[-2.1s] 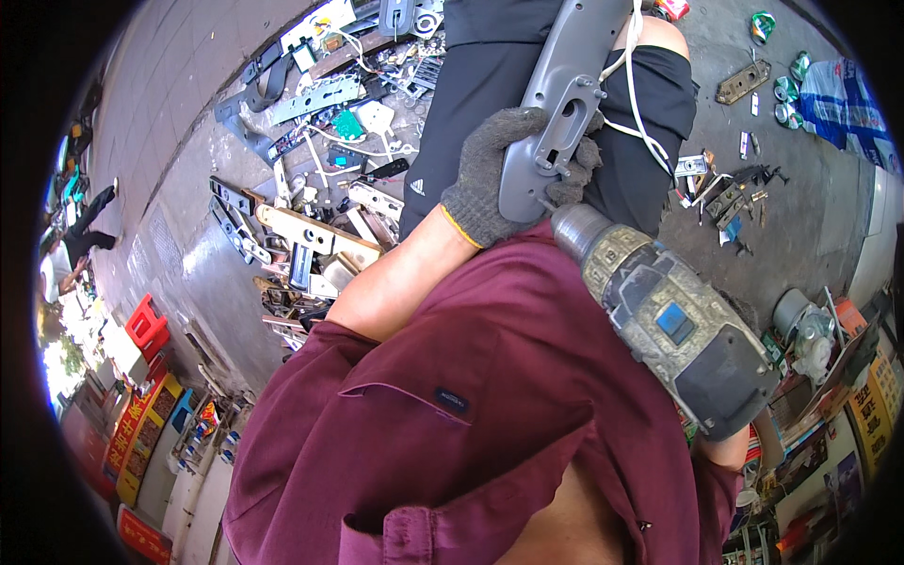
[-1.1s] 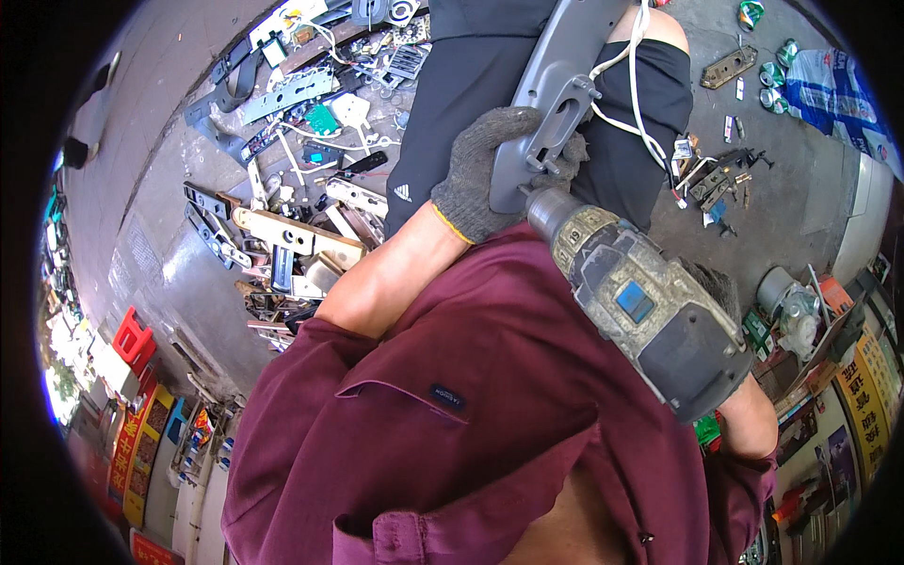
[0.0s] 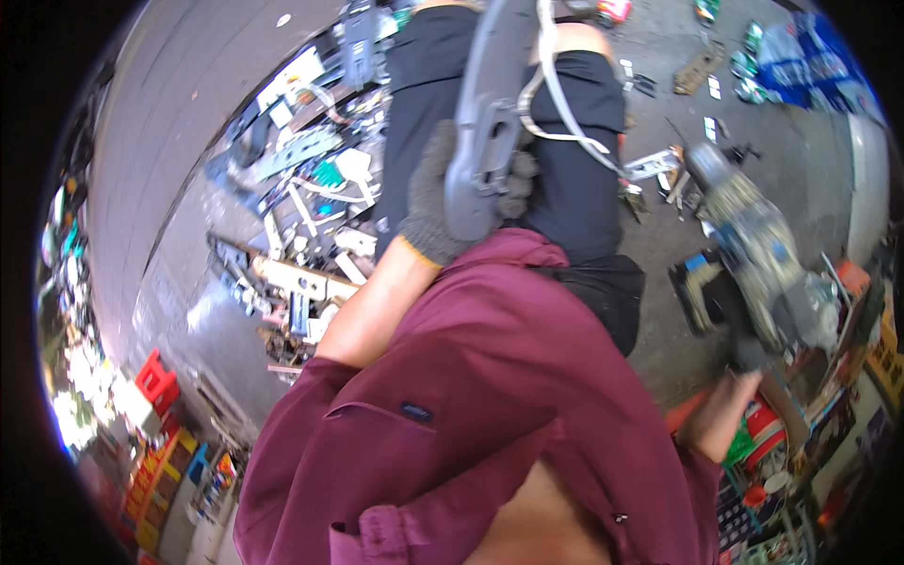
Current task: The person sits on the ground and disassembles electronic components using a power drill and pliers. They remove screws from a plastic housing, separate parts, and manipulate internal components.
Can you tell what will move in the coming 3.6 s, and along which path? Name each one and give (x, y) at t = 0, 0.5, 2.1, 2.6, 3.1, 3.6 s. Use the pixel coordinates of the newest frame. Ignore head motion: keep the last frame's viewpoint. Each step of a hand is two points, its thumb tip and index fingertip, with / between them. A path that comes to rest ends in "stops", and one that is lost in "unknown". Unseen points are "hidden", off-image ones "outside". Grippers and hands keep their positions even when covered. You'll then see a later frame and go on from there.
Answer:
grey lock housing shell: (494, 85) (513, 63) (561, 39) (520, 43) (530, 89) (571, 69)
black electronic lock panel with wires: hidden hidden (540, 4) (494, 43) (508, 94) (541, 79)
left hand: (434, 120)/(528, 135) (455, 124)/(518, 127) (593, 33)/outside (530, 91)/outside (524, 136)/(512, 40) (551, 123)/(534, 18)
right hand: (693, 291)/(701, 251) (616, 236)/(631, 225) (544, 107)/(538, 66) (543, 55)/(538, 26) (554, 93)/(535, 60) (571, 82)/(553, 47)

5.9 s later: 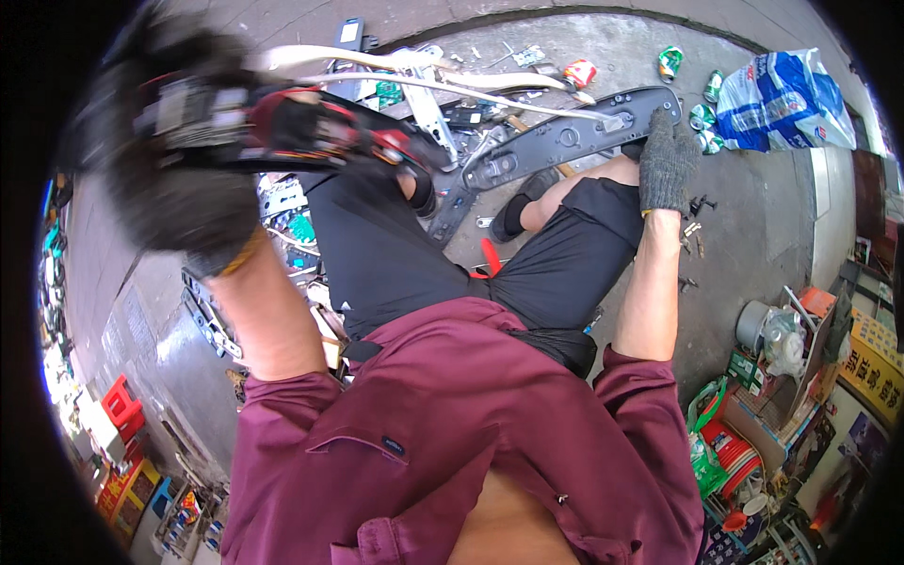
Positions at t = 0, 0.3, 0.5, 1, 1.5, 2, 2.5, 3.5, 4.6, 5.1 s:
grey lock housing shell: (572, 137) (610, 128) (616, 126) (649, 126) (618, 161) (624, 193) (643, 221) (647, 239) (618, 214) (603, 213)
black electronic lock panel with wires: (275, 127) (295, 109) (306, 100) (330, 81) (330, 81) (330, 81) (330, 81) (330, 81) (330, 81) hidden
right hand: (657, 112)/(650, 122) (680, 132)/(677, 135) (709, 138)/(693, 134) (791, 176)/(782, 159) (776, 187)/(756, 150) (751, 223)/(720, 156) (736, 242)/(712, 162) (720, 264)/(732, 191) (600, 206)/(600, 170) (590, 208)/(607, 169)

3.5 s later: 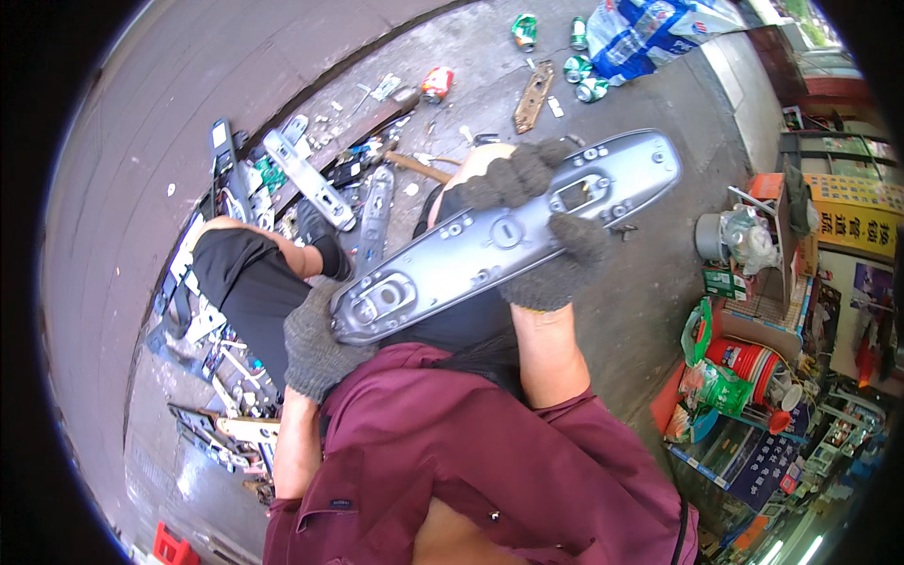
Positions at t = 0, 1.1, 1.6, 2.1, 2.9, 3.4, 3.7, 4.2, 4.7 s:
grey lock housing shell: (506, 234) (475, 221) (455, 228) (445, 245) (467, 268) (506, 240) (510, 231) (471, 207) (446, 201)
left hand: (372, 335)/(346, 285) (371, 323)/(332, 278) (389, 340)/(339, 276) (359, 316)/(351, 290) (369, 350)/(361, 301) (394, 335)/(377, 292) (400, 338)/(385, 298) (389, 338)/(402, 307) (378, 341)/(398, 305)
right hand: (574, 232)/(561, 145) (446, 225)/(439, 187) (438, 231)/(449, 181) (444, 224)/(452, 179) (409, 304)/(407, 210) (420, 282)/(416, 216) (424, 293)/(404, 247) (445, 298)/(410, 262) (428, 299)/(408, 264)

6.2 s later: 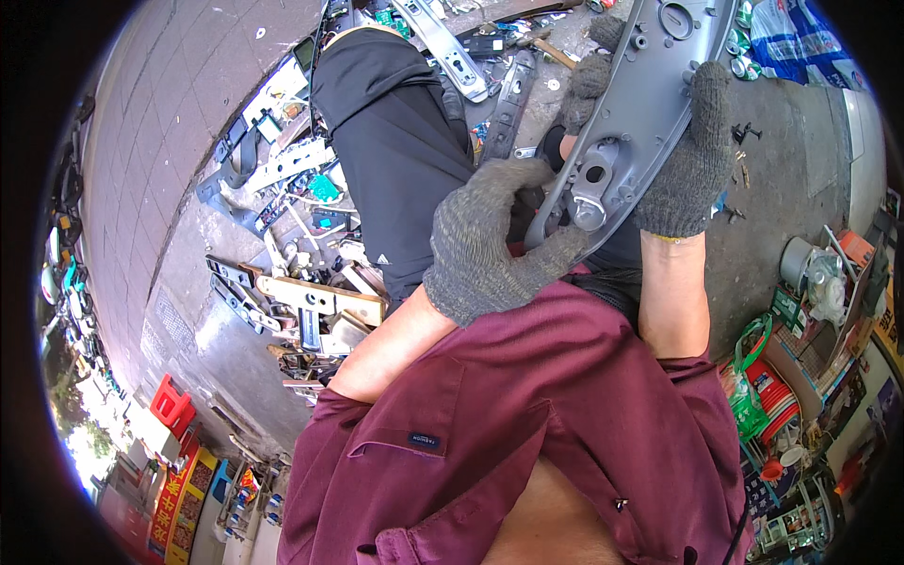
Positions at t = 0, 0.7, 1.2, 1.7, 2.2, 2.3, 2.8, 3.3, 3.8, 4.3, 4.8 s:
grey lock housing shell: (653, 78) (607, 131) (604, 105) (570, 29) outside outside (206, 13) outside outside (289, 287) (368, 419)
left hand: (576, 230)/(556, 183) (572, 252)/(585, 205) (582, 235)/(590, 189) (567, 115)/(576, 92) (620, 45)/outside (605, 40)/outside (255, 54)/(267, 42) outside/(415, 9) (388, 11)/(397, 26) (335, 291)/(349, 292) (360, 365)/(358, 367)
right hand: (699, 84)/(646, 55) (687, 65)/(638, 56) (647, 45)/(586, 48) (574, 24)/(548, 31) outside/(592, 3) outside outside outside outside outside outside

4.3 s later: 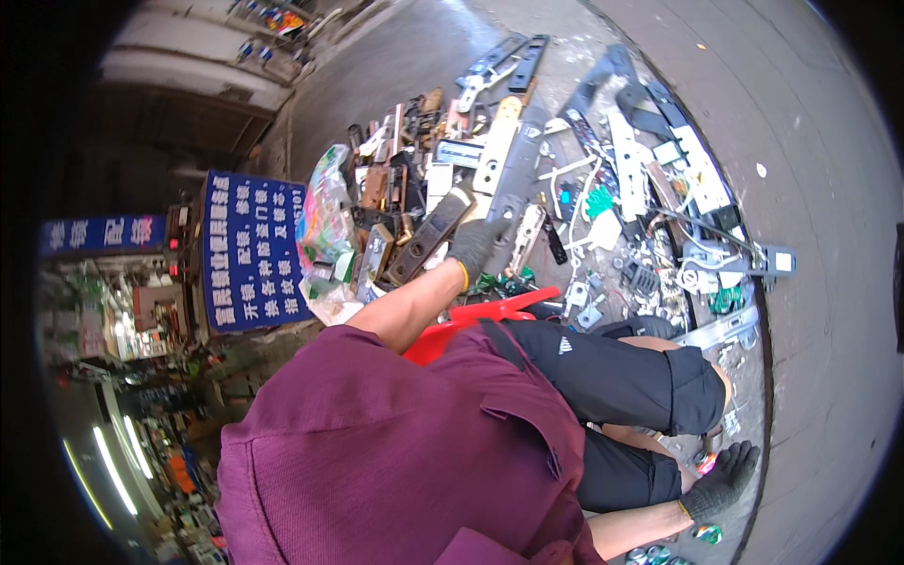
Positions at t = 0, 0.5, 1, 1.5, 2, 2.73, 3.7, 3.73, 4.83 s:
grey lock housing shell: (516, 172) (364, 214) (364, 214) (364, 214) (364, 214) (364, 214) (364, 214) (364, 214) hidden
black electronic lock panel with wires: (706, 233) (706, 233) (706, 233) (718, 223) (694, 200) (672, 179) (621, 212) (626, 214) (620, 238)
dark grey lock body with handle: (737, 258) (737, 258) (737, 258) (737, 258) (737, 258) (737, 258) (737, 258) (737, 258) (770, 291)
left hand: (506, 224)/(501, 231) (424, 222)/(420, 215) (653, 274)/(653, 260) (686, 218)/(680, 211) (675, 208)/(669, 215) (642, 210)/(641, 210) (602, 219)/(597, 217) (610, 220)/(603, 212) (762, 304)/(763, 295)
right hand: (748, 467)/(755, 448) (743, 467)/(749, 450) (720, 496)/(723, 484) (690, 511)/(699, 503) (711, 500)/(714, 488) (727, 487)/(730, 472) (719, 482)/(723, 472) (718, 483)/(722, 473) (710, 488)/(714, 480)

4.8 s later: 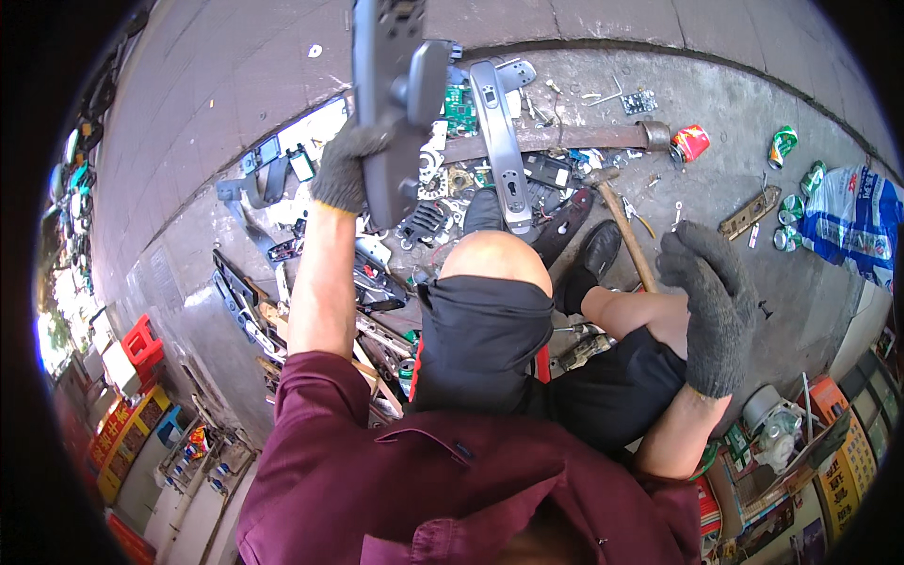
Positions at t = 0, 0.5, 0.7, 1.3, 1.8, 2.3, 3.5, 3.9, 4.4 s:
dark grey lock body with handle: (393, 92) (841, 251) (819, 243) (783, 188) (711, 147) (623, 169) (451, 36) (387, 135) (319, 109)
silver lock cover plate: (500, 144) (500, 144) (499, 134) (578, 161) (631, 93) (496, 126) (438, 10) (376, 131) (308, 100)
left hand: (391, 130)/(408, 97) (745, 205)/(746, 145) (522, 159)/(501, 161) (578, 168)/(574, 158) (703, 272)/(671, 205) (618, 372)/(631, 262) (428, 78)/(416, 66) (374, 152)/(367, 132) (337, 191)/(329, 180)
right hand: (694, 260)/(690, 228) (761, 309)/(765, 241) (815, 346)/(770, 253) (757, 307)/(743, 270) (644, 322)/(706, 248) (585, 389)/(605, 288) (629, 306)/(651, 252) (619, 311)/(634, 255) (626, 302)/(643, 256)

